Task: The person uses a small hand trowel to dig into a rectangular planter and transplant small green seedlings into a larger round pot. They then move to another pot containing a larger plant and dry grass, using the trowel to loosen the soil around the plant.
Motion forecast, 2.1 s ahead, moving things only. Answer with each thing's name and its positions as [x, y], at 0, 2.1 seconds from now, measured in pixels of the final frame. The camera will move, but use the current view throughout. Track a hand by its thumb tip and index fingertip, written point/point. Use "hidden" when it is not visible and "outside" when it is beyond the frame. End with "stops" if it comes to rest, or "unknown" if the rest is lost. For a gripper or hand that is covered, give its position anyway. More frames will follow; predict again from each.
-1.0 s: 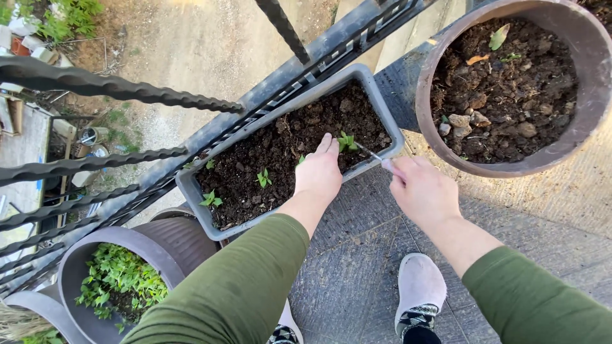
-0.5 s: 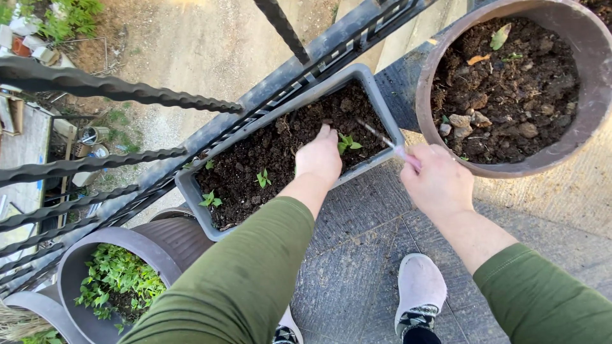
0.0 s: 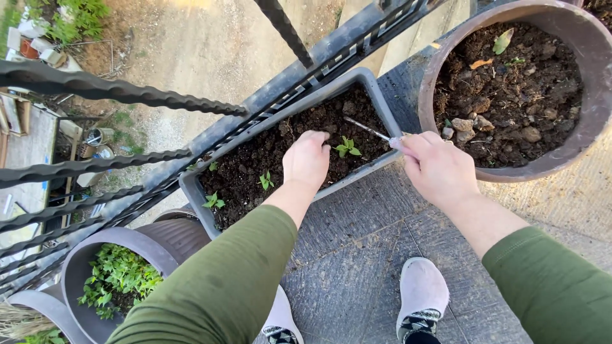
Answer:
left hand: [328, 145]/[329, 134] outside

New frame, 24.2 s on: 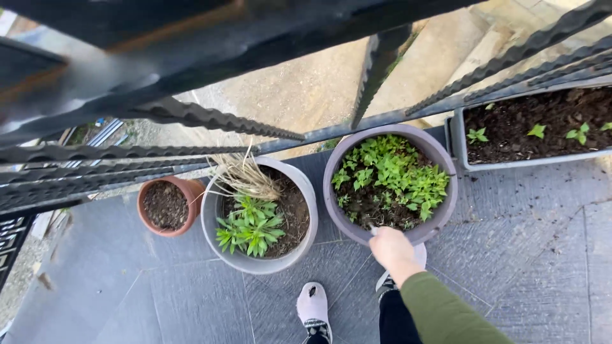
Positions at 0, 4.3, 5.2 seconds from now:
small knife-like trowel with lilac handle: [373, 229] hidden [332, 211]
bunch of dry grass: [241, 177] [241, 177] [260, 168]

